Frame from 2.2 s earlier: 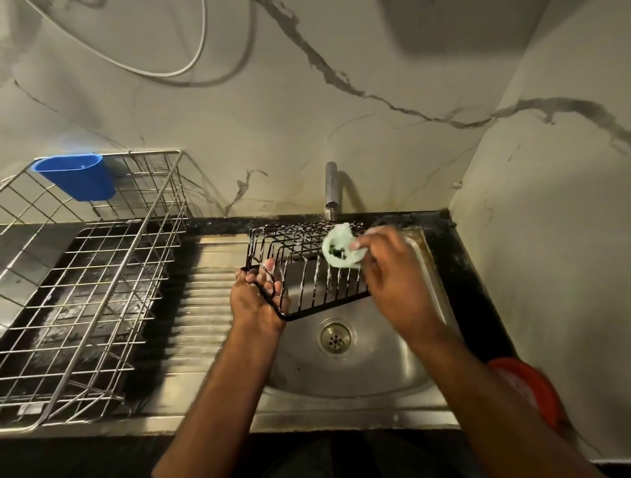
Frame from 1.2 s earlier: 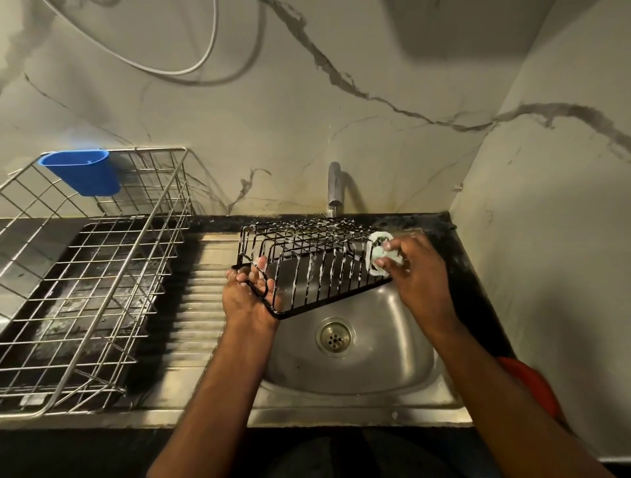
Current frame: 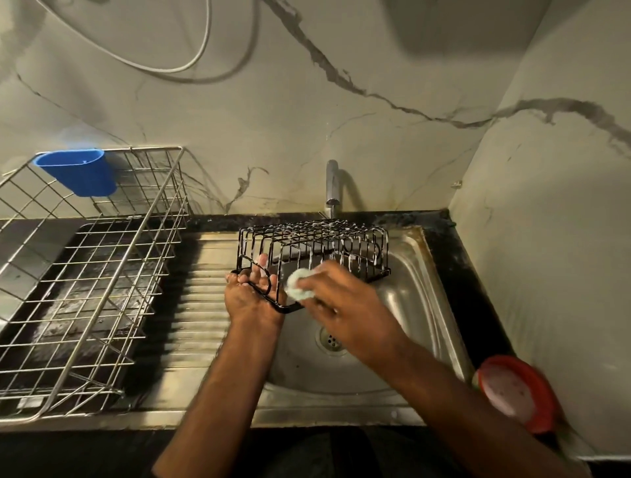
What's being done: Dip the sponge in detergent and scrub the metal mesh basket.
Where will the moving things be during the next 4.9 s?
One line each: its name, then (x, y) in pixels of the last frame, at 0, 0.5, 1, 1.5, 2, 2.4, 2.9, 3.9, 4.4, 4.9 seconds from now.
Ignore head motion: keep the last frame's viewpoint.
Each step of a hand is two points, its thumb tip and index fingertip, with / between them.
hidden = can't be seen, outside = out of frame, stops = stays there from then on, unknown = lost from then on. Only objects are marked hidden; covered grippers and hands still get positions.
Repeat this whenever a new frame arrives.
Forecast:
black wire mesh basket: (312, 256) (315, 260) (329, 253) (303, 278) (322, 287) (328, 286) (334, 294) (355, 298) (348, 277) (361, 298)
pale green scrubbing sponge: (300, 284) (399, 255) (412, 249) (346, 266) (363, 272) (359, 274) (376, 265) (419, 298) (398, 299) (426, 286)
left hand: (239, 270)/(248, 275) (242, 267)/(249, 276) (240, 270)/(266, 260) (307, 255)/(336, 257) (299, 256)/(311, 261) (320, 259)/(325, 264) (318, 259)/(319, 264) (314, 265)/(323, 262) (305, 263)/(321, 251) (326, 272)/(341, 263)
right hand: (304, 305)/(294, 287) (405, 253)/(404, 235) (412, 244)/(398, 232) (347, 269)/(339, 252) (385, 267)/(380, 249) (360, 263)/(354, 249) (392, 254)/(392, 239) (418, 297)/(417, 284) (402, 290)/(416, 275) (438, 277)/(451, 259)

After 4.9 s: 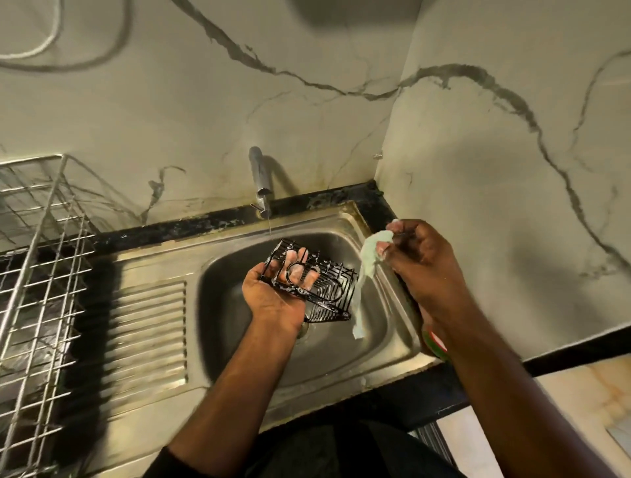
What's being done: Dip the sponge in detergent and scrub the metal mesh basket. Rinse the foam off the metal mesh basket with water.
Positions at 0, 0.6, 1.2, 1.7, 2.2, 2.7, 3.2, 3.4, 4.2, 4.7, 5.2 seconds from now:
black wire mesh basket: (312, 283) (389, 288) (397, 293) (382, 314) (312, 305) (307, 275) (300, 298) (297, 297) (295, 286) (276, 284) (262, 300)
pale green scrubbing sponge: (371, 258) (535, 248) (486, 311) (455, 325) (455, 325) (455, 325) (455, 325) (455, 325) (455, 325) (455, 325) hidden
left hand: (272, 266)/(285, 253) (353, 258)/(365, 260) (366, 260)/(379, 261) (360, 272)/(375, 276) (317, 270)/(336, 276) (307, 283)/(319, 299) (269, 267)/(290, 275) (271, 275)/(281, 276) (278, 264)/(288, 278) (244, 263)/(262, 271) (221, 278)/(241, 281)
right hand: (379, 246)/(387, 228) (545, 236)/(559, 215) (484, 319)/(470, 289) (439, 292)/(431, 278) (333, 289)/(318, 262) (320, 258)/(314, 257) (305, 290)/(301, 300) (298, 292)/(305, 302) (323, 220)/(310, 223) (328, 225)/(299, 232) (290, 225)/(275, 233)

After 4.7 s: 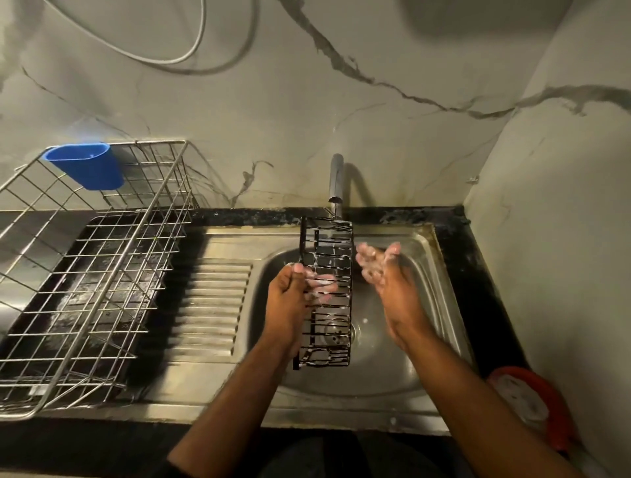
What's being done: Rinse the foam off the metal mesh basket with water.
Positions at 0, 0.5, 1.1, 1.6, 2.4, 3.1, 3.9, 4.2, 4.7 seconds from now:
black wire mesh basket: (325, 293) (309, 305) (300, 285) (307, 283) (321, 268) (322, 277) (348, 282) (346, 283) (328, 283)
left hand: (301, 265)/(315, 277) (278, 273)/(293, 281) (274, 259)/(289, 264) (284, 257)/(296, 265) (329, 289)/(334, 278) (322, 251)/(336, 255) (343, 203)/(348, 216) (358, 212)/(355, 227) (316, 243)/(315, 249)
right hand: (391, 248)/(361, 247) (355, 237)/(338, 241) (327, 219)/(327, 221) (326, 221)/(317, 220) (356, 242)/(370, 243) (360, 243)/(366, 229) (365, 249)/(371, 221) (367, 249)/(371, 223) (347, 233)/(350, 228)

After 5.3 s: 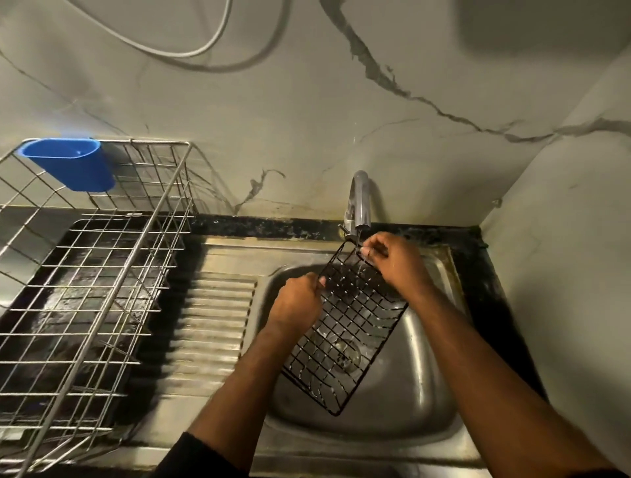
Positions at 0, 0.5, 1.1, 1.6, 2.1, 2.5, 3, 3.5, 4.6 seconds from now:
black wire mesh basket: (345, 323) (297, 321) (342, 325) (343, 324) (352, 334) (357, 330) (358, 325) (358, 324) (380, 329)
left hand: (322, 275)/(318, 289) (315, 283)/(308, 292) (319, 280)/(319, 302) (320, 283)/(322, 303) (323, 293)/(325, 312) (322, 291)/(325, 314) (310, 284)/(308, 307) (315, 300)/(323, 312) (329, 301)/(331, 315)
right hand: (364, 249)/(365, 248) (349, 229)/(342, 229) (372, 249)/(367, 241) (366, 228)/(352, 231) (345, 230)/(346, 234) (362, 240)/(358, 264) (383, 287)/(400, 281) (397, 292)/(401, 273) (424, 305)/(429, 286)

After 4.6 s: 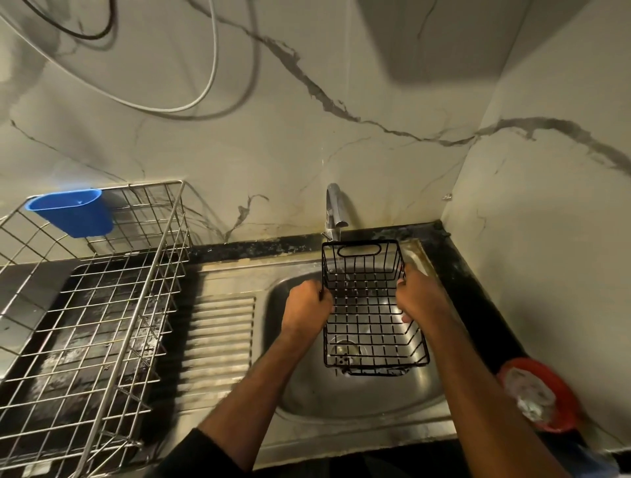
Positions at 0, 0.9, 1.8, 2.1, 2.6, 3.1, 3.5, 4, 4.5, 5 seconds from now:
black wire mesh basket: (371, 307) (375, 303) (372, 302) (373, 302) (372, 305) (372, 304) (372, 304) (365, 303) (362, 301) (359, 298)
left hand: (324, 291)/(327, 303) (331, 284)/(334, 292) (327, 285)/(330, 293) (327, 284)/(330, 292) (327, 285)/(330, 294) (330, 282)/(330, 292) (330, 281)/(331, 291) (321, 283)/(325, 293) (317, 281)/(321, 290) (316, 276)/(319, 288)
right hand: (403, 281)/(404, 266) (410, 275)/(415, 257) (405, 275)/(409, 258) (406, 275)/(410, 259) (406, 279)/(410, 264) (408, 280)/(413, 264) (408, 278)/(413, 260) (400, 275)/(404, 267) (396, 272)/(398, 266) (392, 272)/(393, 267)

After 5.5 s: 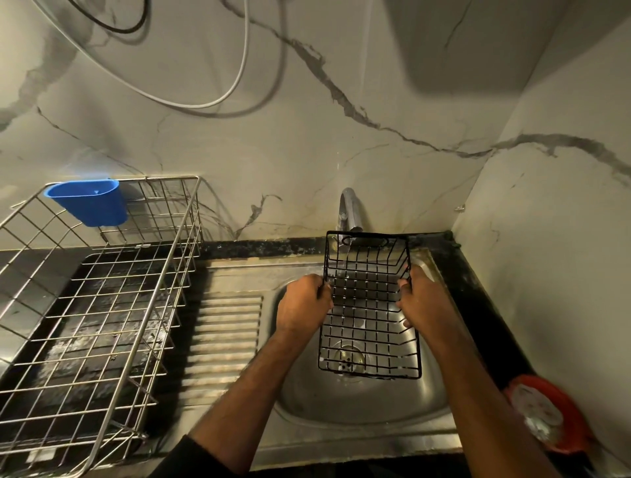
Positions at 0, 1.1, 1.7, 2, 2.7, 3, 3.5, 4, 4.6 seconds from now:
black wire mesh basket: (369, 306) (370, 310) (370, 308) (369, 310) (378, 295) (380, 296) (373, 295) (376, 298) (373, 301)
left hand: (325, 283)/(328, 296) (326, 276)/(329, 293) (328, 274)/(332, 288) (324, 272)/(327, 291) (330, 260)/(332, 269) (332, 262)/(336, 271) (325, 260)/(330, 270) (328, 264)/(331, 276) (325, 263)/(331, 279)
right hand: (401, 278)/(404, 275) (407, 279)/(405, 280) (409, 276)/(412, 262) (406, 279)/(411, 258) (416, 257)/(408, 251) (417, 265)/(411, 257) (406, 266)/(404, 257) (411, 268)/(408, 259) (408, 271)/(405, 264)

